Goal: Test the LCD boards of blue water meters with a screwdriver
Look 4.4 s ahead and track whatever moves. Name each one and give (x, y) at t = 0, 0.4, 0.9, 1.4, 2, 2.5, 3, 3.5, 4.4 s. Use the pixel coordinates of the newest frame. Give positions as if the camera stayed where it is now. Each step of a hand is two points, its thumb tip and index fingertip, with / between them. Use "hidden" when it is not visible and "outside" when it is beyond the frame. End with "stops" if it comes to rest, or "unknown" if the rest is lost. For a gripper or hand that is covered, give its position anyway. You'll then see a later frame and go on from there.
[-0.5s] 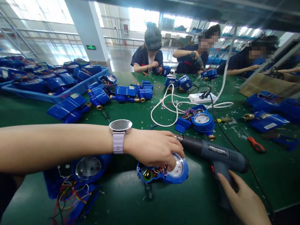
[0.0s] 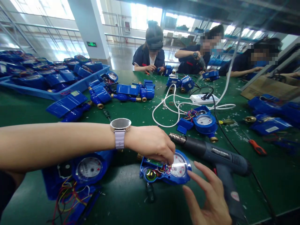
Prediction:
left hand: (169, 163)/(171, 167) (168, 161)/(172, 165) (171, 163)/(167, 167) (171, 165)/(168, 167) (168, 159)/(169, 164) (168, 158)/(170, 161) (168, 158)/(169, 161) (171, 169)/(175, 169) (158, 152)/(164, 160)
right hand: (187, 183)/(188, 174) (170, 170)/(172, 170) (171, 169)/(170, 171) (171, 170)/(170, 171) (171, 173)/(167, 169) (170, 173)/(168, 166) (173, 173)/(169, 167) (171, 174)/(175, 169) (168, 173)/(170, 164)

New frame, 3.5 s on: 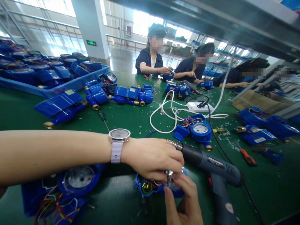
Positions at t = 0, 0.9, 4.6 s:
blue water meter with green LCD board: (158, 181) (157, 176) (162, 175)
left hand: (169, 181)/(173, 181) (156, 161)/(161, 169) unknown
right hand: (168, 185)/(172, 180) (166, 184)/(168, 175) (169, 192)/(190, 173)

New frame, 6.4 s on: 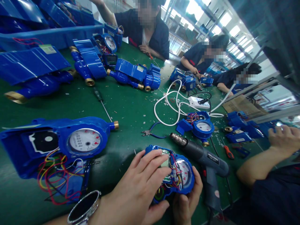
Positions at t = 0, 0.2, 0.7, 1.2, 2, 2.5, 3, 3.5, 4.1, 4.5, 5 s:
blue water meter with green LCD board: (170, 173) (170, 173) (170, 172) (170, 172) (161, 167) (155, 165) (157, 156) (163, 149) stops
open blue water meter with loose wires: (202, 126) (202, 126) (202, 126) (202, 126) (202, 126) (199, 126) (251, 139) outside outside outside outside
left hand: (160, 194)/(172, 173) (158, 193)/(173, 174) (158, 194)/(171, 177) (158, 194)/(171, 175) (149, 176)/(161, 156) (164, 186)/(175, 172) (138, 182)/(164, 187) (133, 197)/(147, 177) outside/(116, 208) outside/(113, 197) outside/(109, 193)
right hand: (183, 194)/(191, 169) (183, 193)/(191, 168) (182, 191)/(192, 168) (183, 190)/(192, 169) (222, 128)/(223, 126) (204, 120)/(201, 123) (265, 140)/(259, 139) outside outside outside outside

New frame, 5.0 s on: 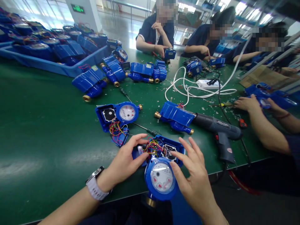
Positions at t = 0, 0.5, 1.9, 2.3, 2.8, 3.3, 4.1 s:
left hand: (146, 152)/(147, 136) (148, 151)/(149, 144) (152, 142)/(150, 146) (155, 143)/(151, 147) (155, 144)/(151, 148) stops
right hand: (173, 161)/(170, 153) (168, 156)/(166, 154) (166, 152)/(163, 152) (165, 148)/(165, 153) (162, 144)/(162, 149) (165, 148)/(166, 153) (167, 152)/(167, 156)

